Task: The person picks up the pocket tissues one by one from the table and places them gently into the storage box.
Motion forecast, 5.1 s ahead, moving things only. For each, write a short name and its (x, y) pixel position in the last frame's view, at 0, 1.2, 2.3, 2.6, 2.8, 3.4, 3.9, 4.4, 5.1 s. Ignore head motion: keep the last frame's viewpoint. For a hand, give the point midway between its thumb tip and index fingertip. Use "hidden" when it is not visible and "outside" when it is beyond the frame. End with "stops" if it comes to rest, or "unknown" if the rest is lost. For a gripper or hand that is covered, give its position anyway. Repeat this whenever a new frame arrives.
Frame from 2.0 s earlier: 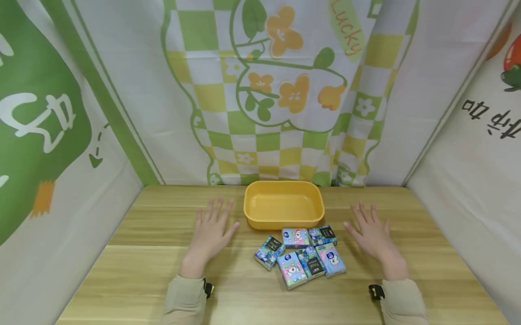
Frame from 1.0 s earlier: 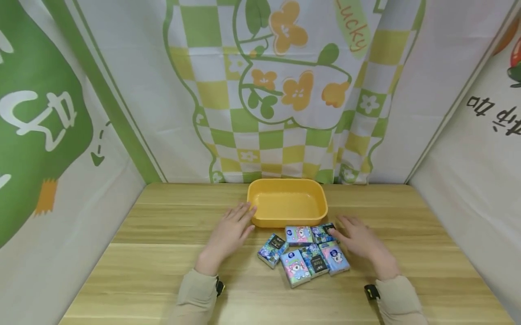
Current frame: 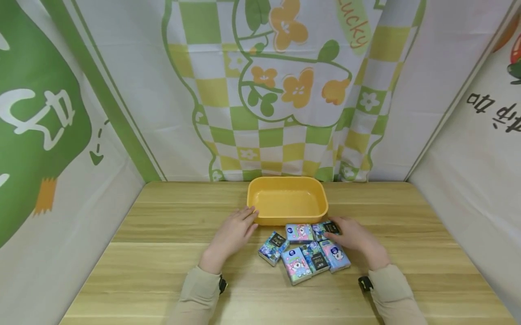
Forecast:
dark blue floral tissue pack: (326, 230) (326, 230) (329, 230) (331, 231) (334, 229) (336, 227) (338, 222) (333, 211) (316, 199)
right hand: (318, 223) (316, 228) (325, 227) (328, 226) (331, 223) (333, 220) (333, 214) (329, 203) (311, 194)

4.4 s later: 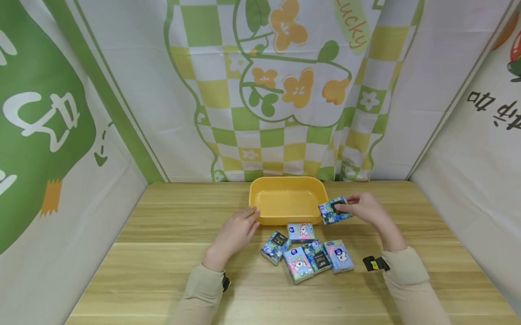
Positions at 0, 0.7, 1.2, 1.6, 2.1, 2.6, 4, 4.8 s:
dark blue floral tissue pack: (335, 210) (317, 198) (307, 192) (300, 191) (291, 190) (282, 190) (272, 192) (268, 195)
right hand: (330, 202) (312, 193) (304, 190) (299, 186) (288, 186) (278, 183) (270, 184) (266, 190)

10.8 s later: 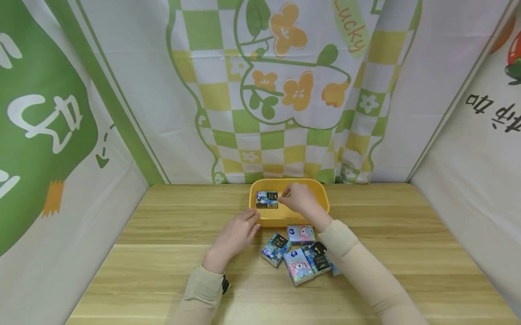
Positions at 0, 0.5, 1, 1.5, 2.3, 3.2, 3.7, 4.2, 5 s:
right hand: (273, 199) (275, 209) (276, 220) (275, 231) (271, 240) stops

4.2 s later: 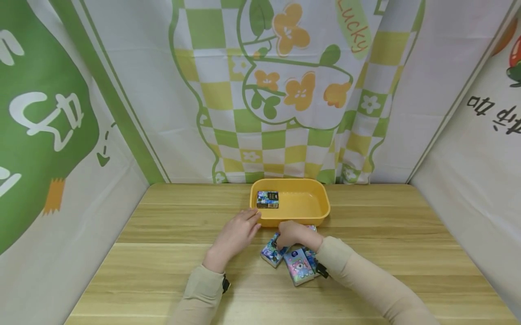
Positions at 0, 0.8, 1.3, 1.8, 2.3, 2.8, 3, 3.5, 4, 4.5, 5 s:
dark blue floral tissue pack: (274, 249) (273, 250) (273, 251) (275, 249) (278, 245) (282, 237) (283, 233) (286, 223) (288, 214) (291, 205) (291, 200)
right hand: (273, 242) (272, 244) (271, 245) (271, 241) (275, 236) (279, 230) (281, 226) (284, 217) (286, 207) (288, 200) (288, 197)

